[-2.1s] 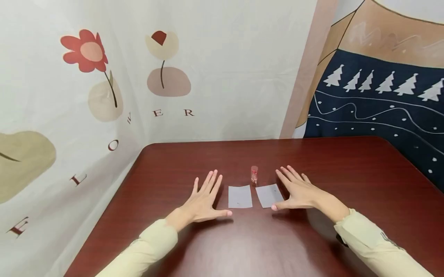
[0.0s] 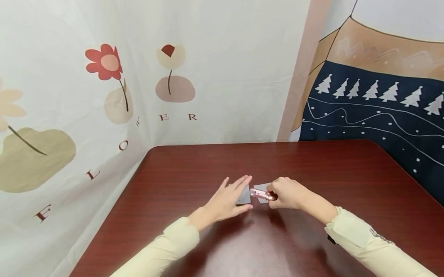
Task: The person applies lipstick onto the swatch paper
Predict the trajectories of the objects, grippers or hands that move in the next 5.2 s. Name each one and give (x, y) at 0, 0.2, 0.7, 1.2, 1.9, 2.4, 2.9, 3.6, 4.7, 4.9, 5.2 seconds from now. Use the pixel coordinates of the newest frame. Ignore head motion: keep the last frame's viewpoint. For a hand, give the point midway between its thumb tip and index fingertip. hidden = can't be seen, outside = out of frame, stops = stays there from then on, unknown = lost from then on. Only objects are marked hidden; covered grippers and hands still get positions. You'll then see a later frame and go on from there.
red lipstick in a metallic tube: (266, 195) (265, 201) (266, 200) (285, 194) (290, 193) (286, 192) (275, 195) (267, 193) (263, 192) (260, 190) (258, 191)
translucent pink lipstick cap: (257, 193) (257, 199) (256, 200) (228, 193) (208, 189) stops
left hand: (246, 191) (252, 200) (253, 201) (225, 195) (204, 191) (203, 180) (266, 192) (264, 187) (260, 188) (259, 187) (257, 192)
right hand: (266, 200) (265, 205) (263, 206) (283, 202) (287, 202) (283, 201) (273, 201) (266, 200) (264, 201) (263, 199) (259, 198)

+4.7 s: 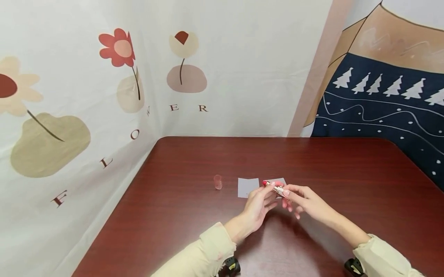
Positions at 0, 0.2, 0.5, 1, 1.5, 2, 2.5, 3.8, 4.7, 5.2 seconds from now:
red lipstick in a metallic tube: (276, 189) (273, 187) (271, 187) (270, 177) (263, 177) (257, 174) (255, 174) (255, 176) stops
left hand: (273, 184) (272, 183) (269, 188) (241, 185) stops
right hand: (277, 198) (276, 196) (273, 194) (268, 182) (260, 178) (254, 174) (251, 174) (250, 175) (251, 178) (252, 179)

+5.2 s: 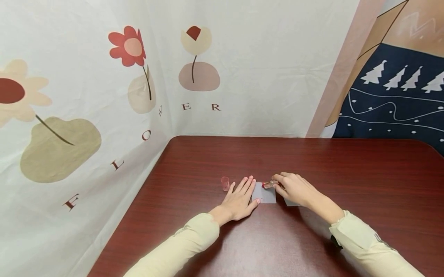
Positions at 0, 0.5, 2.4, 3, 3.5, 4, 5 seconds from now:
red lipstick in a metallic tube: (271, 184) (271, 186) (272, 190) (273, 192) (273, 192) (273, 193) (274, 196)
right hand: (268, 184) (268, 186) (268, 191) (269, 193) (270, 193) (270, 195) (271, 197)

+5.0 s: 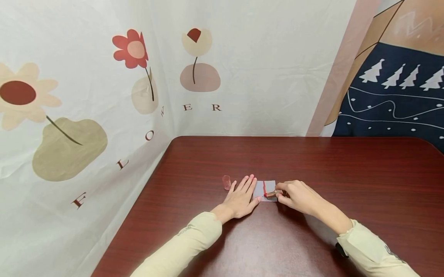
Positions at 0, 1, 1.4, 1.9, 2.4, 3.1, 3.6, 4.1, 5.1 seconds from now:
red lipstick in a metallic tube: (274, 193) (274, 195) (274, 195) (274, 196) (274, 198) (280, 196) (305, 198) (324, 202) (326, 201)
right hand: (272, 195) (272, 197) (272, 196) (271, 197) (272, 198) (278, 196) (301, 198) (319, 202) (321, 201)

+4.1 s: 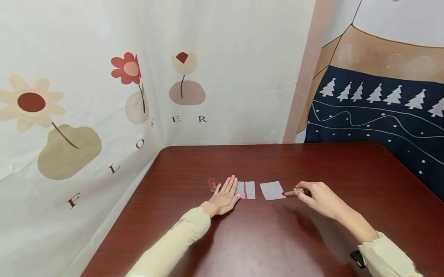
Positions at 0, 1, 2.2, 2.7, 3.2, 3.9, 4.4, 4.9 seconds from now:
red lipstick in a metallic tube: (293, 193) (295, 192) (276, 182) stops
left hand: (232, 187) (246, 186) (261, 192) unknown
right hand: (289, 193) (291, 193) (273, 182) (271, 180) stops

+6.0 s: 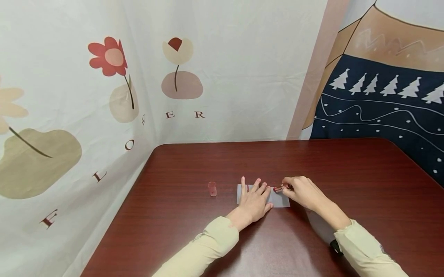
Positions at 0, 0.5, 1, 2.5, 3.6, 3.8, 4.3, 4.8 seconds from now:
red lipstick in a metallic tube: (281, 188) (281, 188) (282, 189) (284, 192) (284, 193) stops
right hand: (278, 188) (278, 190) (278, 190) (280, 192) (280, 195) stops

